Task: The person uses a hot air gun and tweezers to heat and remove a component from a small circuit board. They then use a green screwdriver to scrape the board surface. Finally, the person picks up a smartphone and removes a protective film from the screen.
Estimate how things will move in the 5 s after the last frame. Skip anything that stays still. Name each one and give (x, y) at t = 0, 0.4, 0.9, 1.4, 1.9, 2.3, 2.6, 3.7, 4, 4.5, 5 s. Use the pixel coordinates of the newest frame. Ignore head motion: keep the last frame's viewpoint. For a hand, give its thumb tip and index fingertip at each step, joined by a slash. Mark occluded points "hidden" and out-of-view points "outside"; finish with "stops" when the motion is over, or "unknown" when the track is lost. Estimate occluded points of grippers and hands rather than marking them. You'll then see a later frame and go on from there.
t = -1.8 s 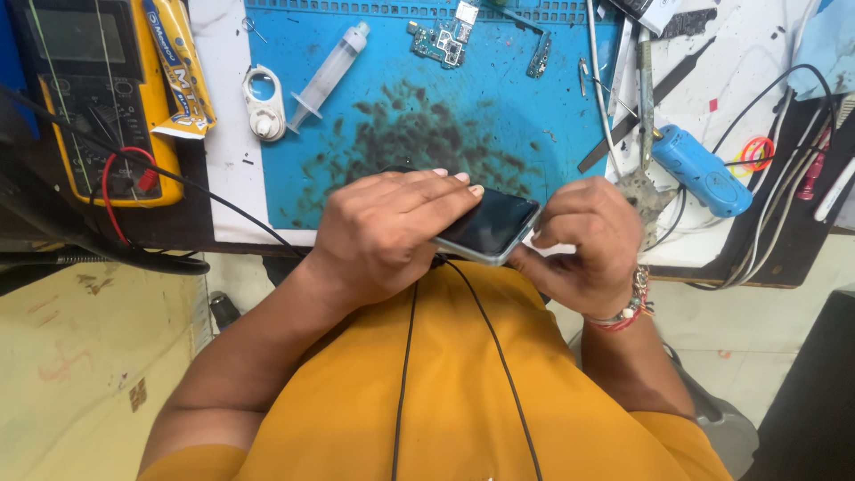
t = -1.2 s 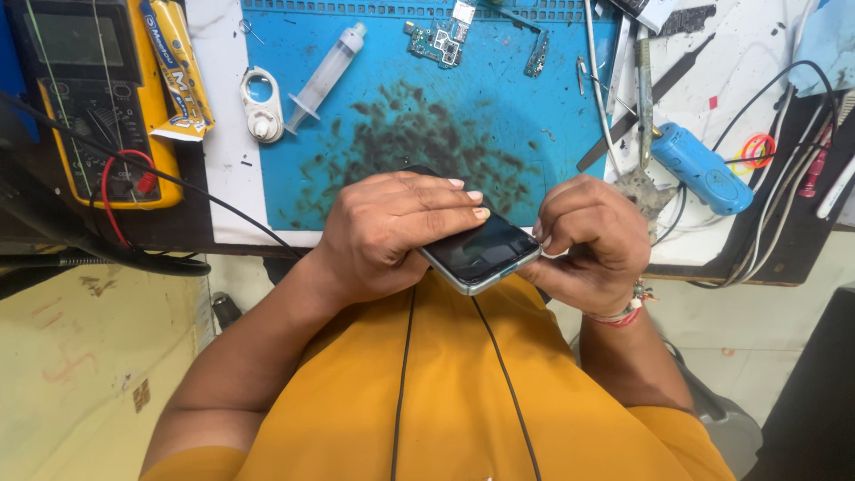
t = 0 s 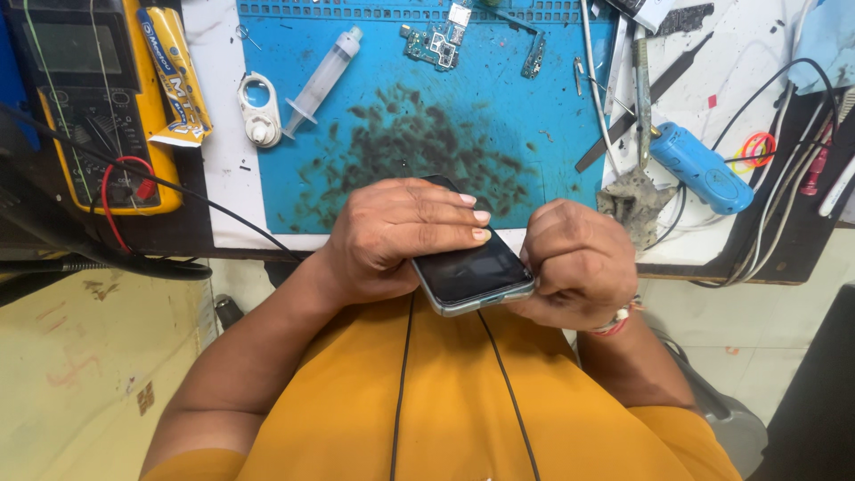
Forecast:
turquoise smartphone: (461, 254) (466, 235) (464, 205) (461, 213) (457, 221) (454, 204) (452, 200) (461, 232) (482, 236) (506, 217) (498, 230)
clear phone case: (454, 290) (460, 255) (479, 240) (476, 249) (471, 255) (468, 239) (466, 236) (471, 256) (510, 252) (506, 232) (501, 243)
left hand: (447, 251)/(479, 236) (445, 259)/(490, 211) (468, 242)/(466, 152) (462, 246)/(458, 168) (461, 237)/(450, 179) (448, 221)/(441, 171) (451, 217)/(434, 167) (487, 286)/(471, 208) (498, 265)/(503, 226) (486, 220)/(513, 209) (476, 239)/(506, 216)
right hand: (492, 281)/(544, 276) (497, 257)/(552, 244) (490, 243)/(555, 235) (498, 247)/(550, 240) (491, 250)/(538, 246) (487, 235)/(537, 236) (491, 227)/(525, 231) (506, 254)/(537, 246) (516, 266)/(544, 249) (498, 248)/(536, 223) (500, 254)/(533, 226)

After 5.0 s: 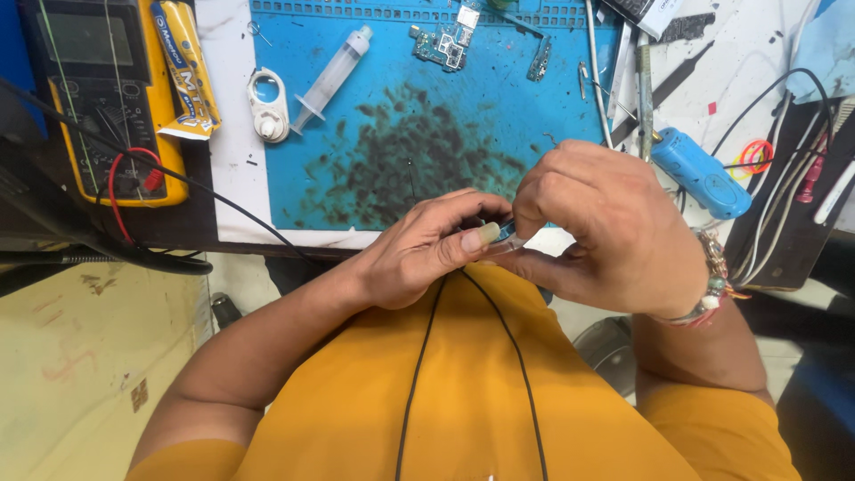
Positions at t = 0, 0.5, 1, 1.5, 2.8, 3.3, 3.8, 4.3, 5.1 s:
turquoise smartphone: (500, 232) (501, 224) (483, 216) (448, 226) (404, 162) (432, 184) (439, 189) (448, 185) (444, 150)
clear phone case: (502, 246) (506, 236) (486, 232) (470, 238) (729, 97) (657, 56) (626, 65) (765, 44) (738, 56)
pink printed card: hidden hidden hidden (473, 229) (446, 146) (576, 111) (618, 65) (767, 36) (729, 58)
left hand: (478, 241)/(508, 219) (445, 251)/(507, 211) (430, 228)/(495, 208) (422, 185)/(501, 208) (437, 161)/(443, 132) (426, 153)/(464, 151) (449, 178)/(468, 144) (469, 184)/(455, 137) (408, 204)/(391, 183)
right hand: (502, 256)/(535, 228) (500, 240)/(556, 197) (489, 247)/(544, 204) (501, 238)/(540, 193) (715, 108)/(741, 99) (574, 140)/(580, 138) (558, 126)/(602, 79) (719, 83)/(776, 44) (464, 181)/(492, 151)

